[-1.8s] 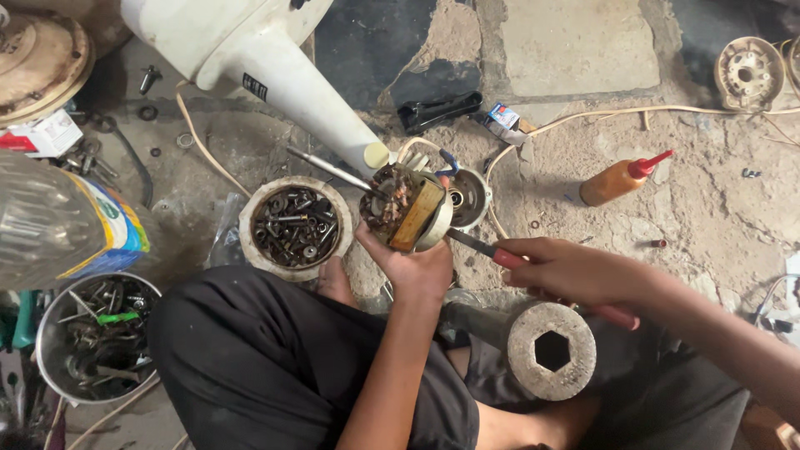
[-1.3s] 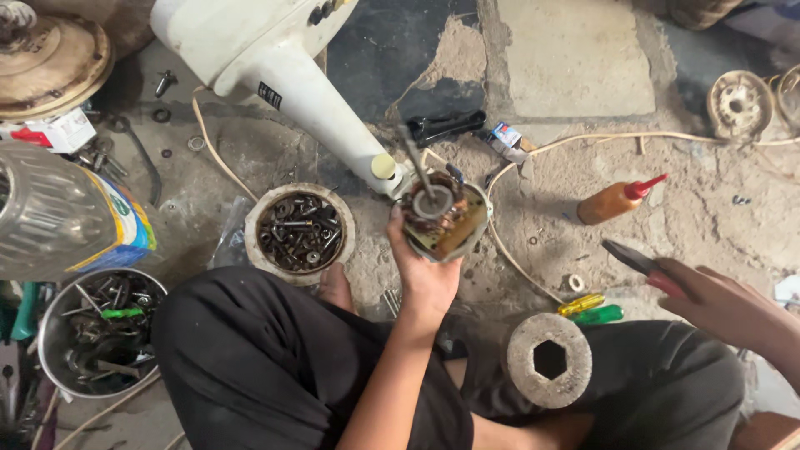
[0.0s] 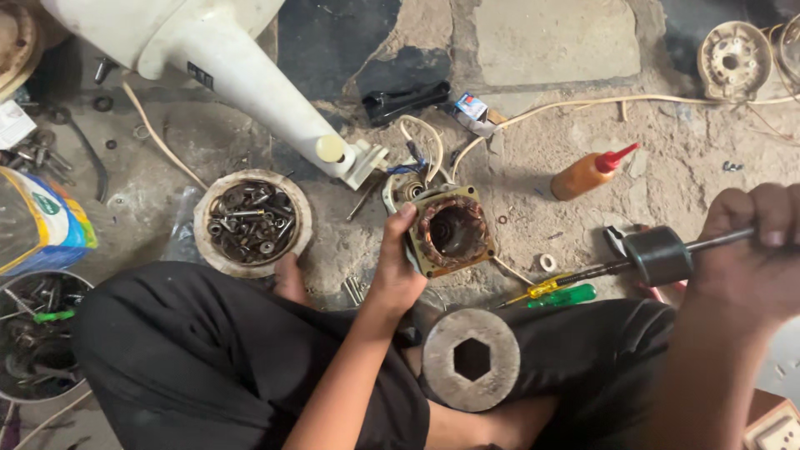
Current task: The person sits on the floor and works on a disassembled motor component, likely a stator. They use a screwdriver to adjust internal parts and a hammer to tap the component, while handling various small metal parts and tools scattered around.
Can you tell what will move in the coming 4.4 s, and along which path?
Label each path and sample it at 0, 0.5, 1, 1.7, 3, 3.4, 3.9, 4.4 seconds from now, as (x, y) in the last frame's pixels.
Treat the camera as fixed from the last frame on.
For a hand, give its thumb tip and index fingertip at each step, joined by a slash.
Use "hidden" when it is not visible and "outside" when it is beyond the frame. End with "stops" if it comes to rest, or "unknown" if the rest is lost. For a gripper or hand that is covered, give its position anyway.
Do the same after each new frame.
copper-wound motor stator: (451, 230) (474, 262) (474, 252) (487, 249) (485, 262) (486, 258) stops
motor rotor with steel shaft: (659, 255) (648, 266) (651, 263) (638, 259) (615, 249) stops
white motor end cover: (448, 243) (462, 253) (473, 261) (486, 258) hidden hidden hidden hidden
yellow screwdriver: (544, 290) (544, 290) (544, 290) (544, 290) (547, 292) (563, 283) (511, 258) (512, 257)
left hand: (409, 205)/(449, 196) (470, 232)/(468, 229) (459, 224)/(461, 224) (458, 233)/(457, 223) (465, 302)/(476, 226) stops
right hand: outside/(797, 232) (779, 234)/(758, 240) (773, 242)/(754, 242) (739, 248)/(724, 265) (552, 298)/(537, 277) (567, 304)/(561, 278) (507, 267)/(507, 258) (510, 270)/(506, 252)

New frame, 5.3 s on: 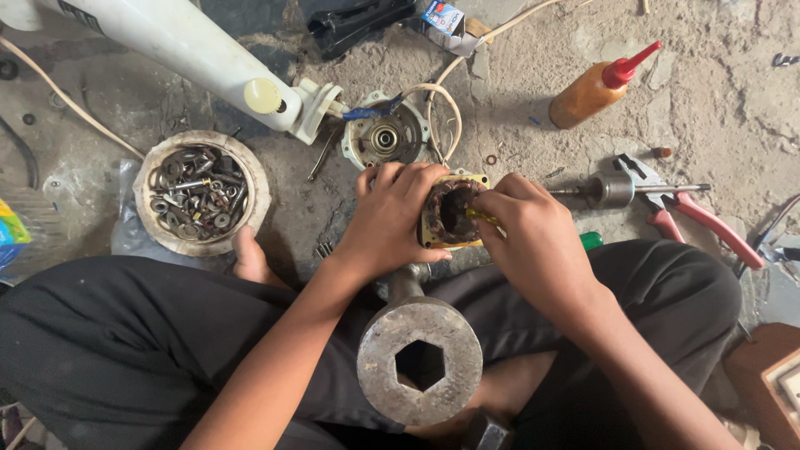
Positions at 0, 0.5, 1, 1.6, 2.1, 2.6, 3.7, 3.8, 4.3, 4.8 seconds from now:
yellow screwdriver: (478, 215) (472, 215) (468, 217) (472, 213) (488, 201) (470, 206) (470, 215) (468, 218) (482, 222) (458, 205)
right hand: (479, 227)/(476, 207) (478, 225)/(474, 206) (478, 231)/(473, 209) (481, 223)/(474, 201) (495, 213)/(489, 191) (479, 224)/(475, 205) (484, 230)/(476, 206) (483, 234)/(477, 211) (493, 239)/(492, 216) (475, 220)/(471, 202)

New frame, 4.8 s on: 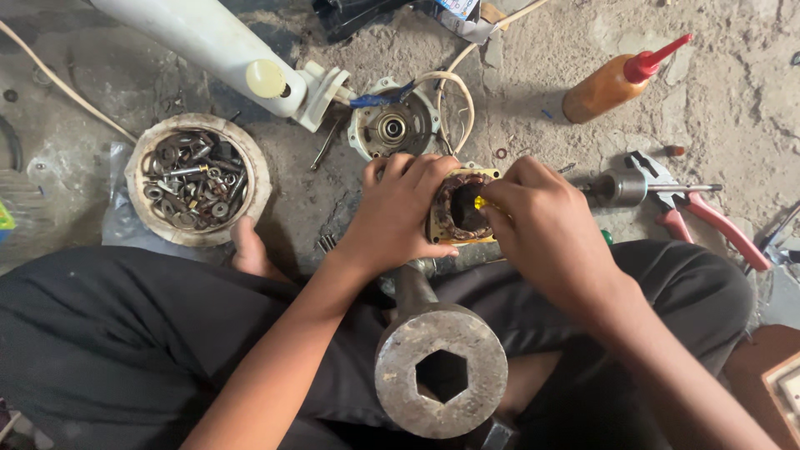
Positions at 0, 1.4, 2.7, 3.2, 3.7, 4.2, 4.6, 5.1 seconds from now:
yellow screwdriver: (484, 204) (485, 209) (484, 209) (488, 211) (500, 205) (493, 207) (492, 208) (531, 204)
right hand: (488, 216)/(484, 196) (490, 222)/(484, 201) (487, 220)/(482, 199) (489, 222)/(485, 200) (500, 214)/(499, 193) (494, 219)/(491, 197) (494, 220)/(489, 196) (535, 218)/(534, 198)

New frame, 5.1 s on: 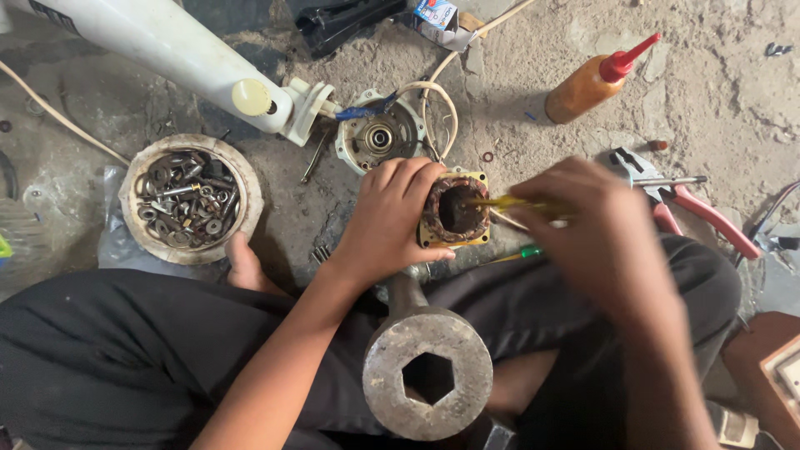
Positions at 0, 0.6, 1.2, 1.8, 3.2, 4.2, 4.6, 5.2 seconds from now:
copper-wound motor stator: (455, 209) (444, 187) (404, 146) (415, 150) (419, 154) (422, 159) (417, 152) (426, 158)
white motor end cover: hidden (451, 227) (447, 197) (439, 207) stops
yellow screwdriver: (515, 202) (567, 172) (513, 184) (516, 226) (491, 234) (476, 231) stops
left hand: (452, 258)/(442, 167) (462, 227)/(422, 156) (390, 153)/(404, 143) (416, 162)/(419, 157) (421, 157)/(422, 153) (428, 163)/(426, 153) (421, 157)/(423, 148) (436, 167)/(430, 158)
right hand: (520, 216)/(518, 196) (526, 193)/(526, 173) (478, 208)/(471, 186) (524, 238)/(519, 204) (496, 244)/(495, 224) (482, 243)/(481, 224) (489, 248)/(489, 228) (487, 244)/(482, 222)

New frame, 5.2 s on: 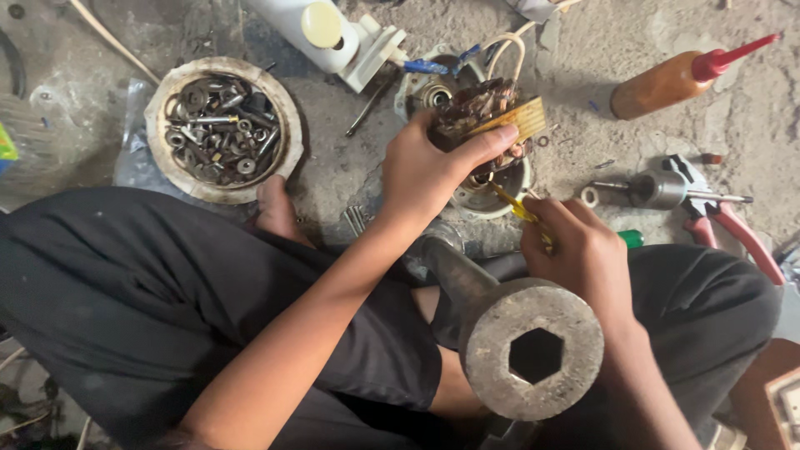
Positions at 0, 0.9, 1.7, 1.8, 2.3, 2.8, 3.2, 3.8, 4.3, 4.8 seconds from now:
copper-wound motor stator: (488, 124) (491, 124) (485, 120) (484, 120) (477, 117) (479, 115) (480, 121) (491, 125) (471, 118) (475, 121)
yellow screwdriver: (524, 212) (538, 185) (541, 197) (551, 197) (613, 165) (633, 158) (537, 185) (524, 183) (561, 175) (609, 156)
small brown washer: hidden hidden hidden (500, 172) (543, 136) (545, 116) stops
left hand: (503, 134)/(486, 126) (503, 135)/(480, 122) (493, 128)/(479, 115) (494, 128)/(481, 114) (485, 122)/(479, 112) (485, 124)/(478, 115) (488, 129)/(475, 115) (509, 140)/(482, 126) (481, 125)/(474, 111) (482, 125)/(478, 113)
right hand: (527, 227)/(526, 203) (543, 200)/(537, 175) (551, 210)/(541, 192) (562, 210)/(550, 191) (608, 191)/(614, 163) (617, 189)/(622, 160) (531, 214)/(527, 189) (528, 202)/(522, 180) (570, 187)/(559, 170) (604, 173)/(602, 154)

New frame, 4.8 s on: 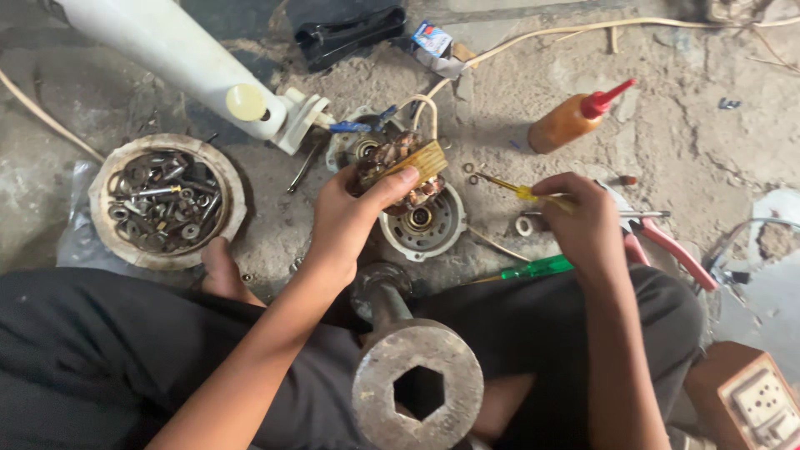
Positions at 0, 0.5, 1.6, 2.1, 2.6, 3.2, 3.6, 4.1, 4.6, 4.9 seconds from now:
copper-wound motor stator: (402, 171) (398, 173) (368, 159) (392, 168) (400, 171) (408, 189) (418, 206) (422, 215) (425, 216) (430, 211)
motor rotor with steel shaft: (619, 214) (619, 214) (619, 214) (619, 214) (619, 214) (619, 214) (619, 214) (595, 212) (582, 217) (573, 214)
white motor end cover: (422, 220) (422, 220) (420, 208) (421, 201) (433, 196) (419, 201) (421, 215) (423, 221) stops
yellow screwdriver: (528, 194) (513, 175) stops
left hand: (406, 175)/(406, 163) (400, 172)/(399, 167) (342, 156)/(361, 155) (392, 188)/(395, 156) (410, 208)/(394, 156) (419, 237)/(389, 152) (414, 251)/(403, 169) (422, 271)/(401, 180) (397, 227)/(405, 180) (422, 256)/(406, 176)
right hand: (536, 206)/(532, 189) (632, 192)/(618, 171) (455, 237)/(434, 165) (432, 220)/(438, 166) (434, 220)/(440, 158) (436, 228)/(442, 166) (445, 245)/(446, 197) (556, 212)/(561, 172) (566, 223)/(560, 185) (558, 234)/(556, 186)

